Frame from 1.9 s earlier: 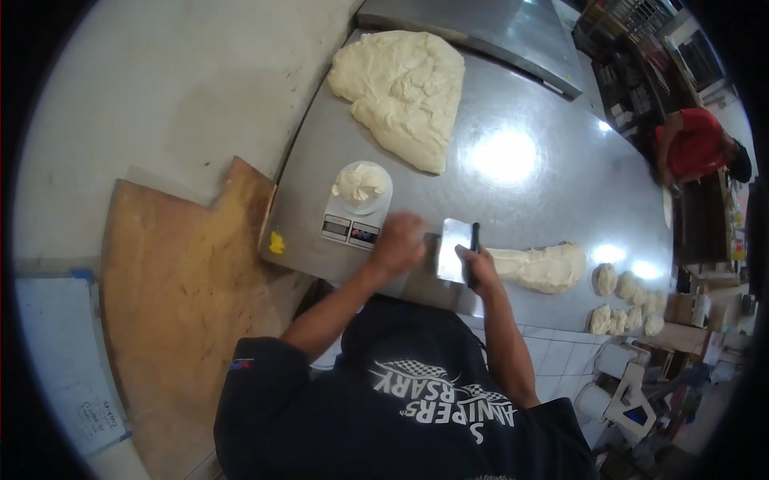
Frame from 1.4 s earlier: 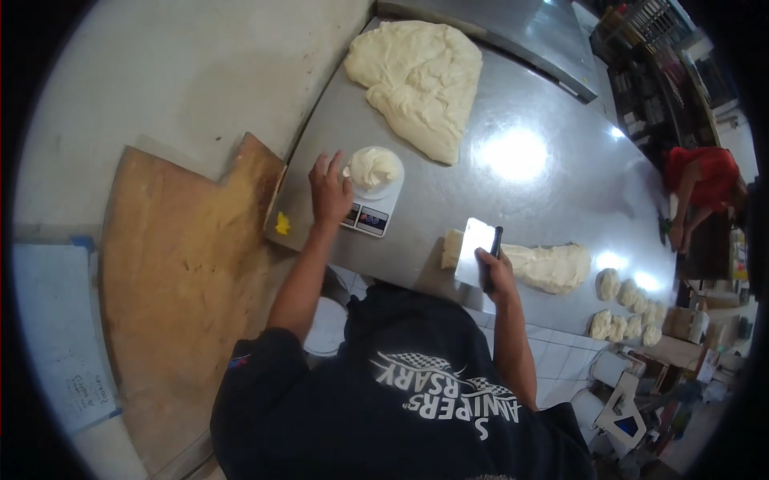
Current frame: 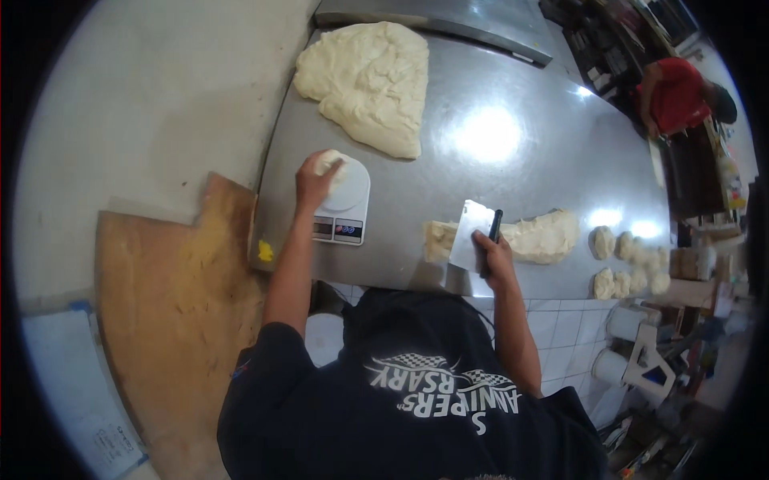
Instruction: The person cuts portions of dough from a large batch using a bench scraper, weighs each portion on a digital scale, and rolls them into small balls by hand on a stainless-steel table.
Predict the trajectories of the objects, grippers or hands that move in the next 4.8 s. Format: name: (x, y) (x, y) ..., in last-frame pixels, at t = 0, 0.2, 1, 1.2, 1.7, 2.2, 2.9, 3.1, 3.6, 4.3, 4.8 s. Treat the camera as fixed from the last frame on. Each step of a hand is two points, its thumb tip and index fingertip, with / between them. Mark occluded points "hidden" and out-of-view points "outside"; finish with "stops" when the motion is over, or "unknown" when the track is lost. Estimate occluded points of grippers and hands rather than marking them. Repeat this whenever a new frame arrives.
metal bench scraper with black handle: (476, 238) (477, 238) (430, 230) (434, 230) (448, 238) (456, 247) (435, 237) (422, 222) (471, 235) (430, 226) (435, 229)
small lump of dough: (329, 167) (333, 165) (408, 243) (401, 235) (335, 176) (337, 176) (337, 174) (343, 178) (359, 177) (402, 232) (338, 174)
left hand: (341, 165)/(327, 152) (339, 160)/(326, 147) (408, 259)/(419, 236) (401, 247)/(406, 225) (362, 195)/(357, 163) (426, 226)/(425, 214) (355, 201)/(355, 175) (353, 192)/(346, 167) (377, 189)/(355, 166) (410, 252)/(409, 231) (344, 192)/(343, 162)
right hand: (475, 232)/(478, 227) (478, 233)/(481, 228) (427, 240)/(442, 229) (431, 237)/(445, 228) (446, 232)/(453, 226) (455, 243)/(462, 237) (431, 234)/(443, 229) (420, 221)/(430, 216) (470, 231)/(477, 226) (427, 235)/(441, 223) (433, 225)/(437, 221)

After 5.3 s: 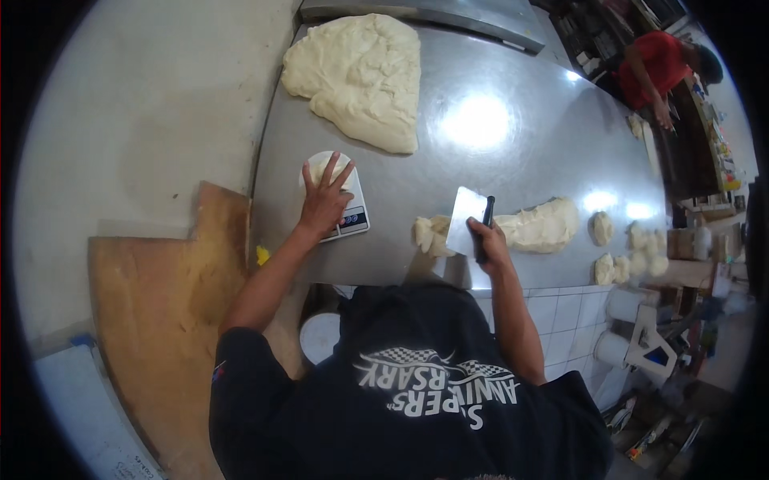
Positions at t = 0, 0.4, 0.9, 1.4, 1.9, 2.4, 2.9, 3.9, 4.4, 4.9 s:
metal bench scraper with black handle: (469, 223) (463, 228) (435, 237) (434, 230) (449, 229) (432, 233) (429, 232) (434, 244) (437, 245) (451, 250)
left hand: (347, 204)/(346, 203) (409, 234)/(417, 225) (411, 241)/(411, 233) (343, 188)/(342, 170) (418, 239)/(425, 228) (414, 238)/(414, 233) (334, 180)/(330, 165) (410, 243)/(411, 236) (355, 200)/(342, 158) (350, 192)/(336, 157)
right hand: (470, 220)/(471, 215) (461, 226)/(464, 219) (433, 239)/(444, 227) (424, 231)/(440, 220) (447, 226)/(454, 218) (428, 241)/(445, 230) (422, 234)/(439, 225) (431, 242)/(441, 234) (435, 242)/(445, 235) (449, 249)/(458, 241)

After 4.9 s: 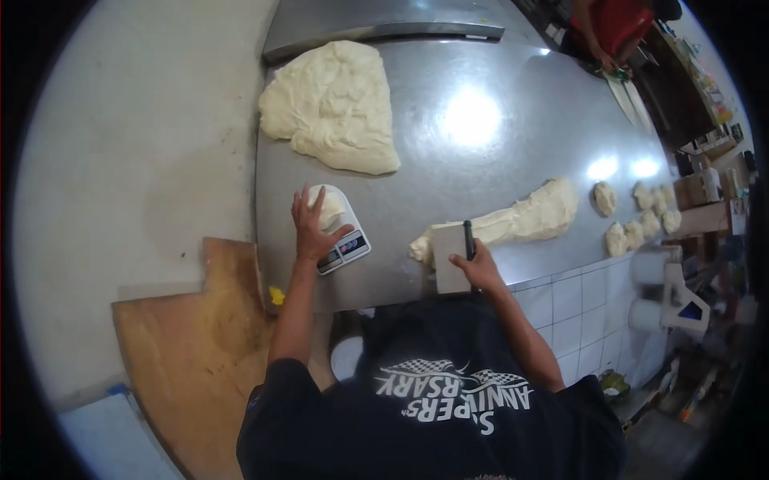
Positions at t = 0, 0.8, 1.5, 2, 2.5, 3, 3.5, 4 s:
metal bench scraper with black handle: (453, 256) (340, 217) (358, 181) (330, 205) (331, 185) (404, 200) (423, 223) (352, 211)
small lump of dough: (324, 208) (310, 213) stops
left hand: (344, 220)/(323, 190) (310, 214)/(310, 212) (311, 211)/(313, 207) (306, 221)/(307, 216) (427, 256)/(426, 247) (430, 275)/(432, 253) (337, 221)/(326, 208) (323, 207)/(317, 198)
right hand: (450, 255)/(459, 245) (336, 219)/(349, 203) (351, 181)/(366, 171) (332, 207)/(343, 190) (330, 186)/(340, 171) (400, 199)/(410, 191) (418, 223)/(429, 214) (346, 209)/(360, 198)

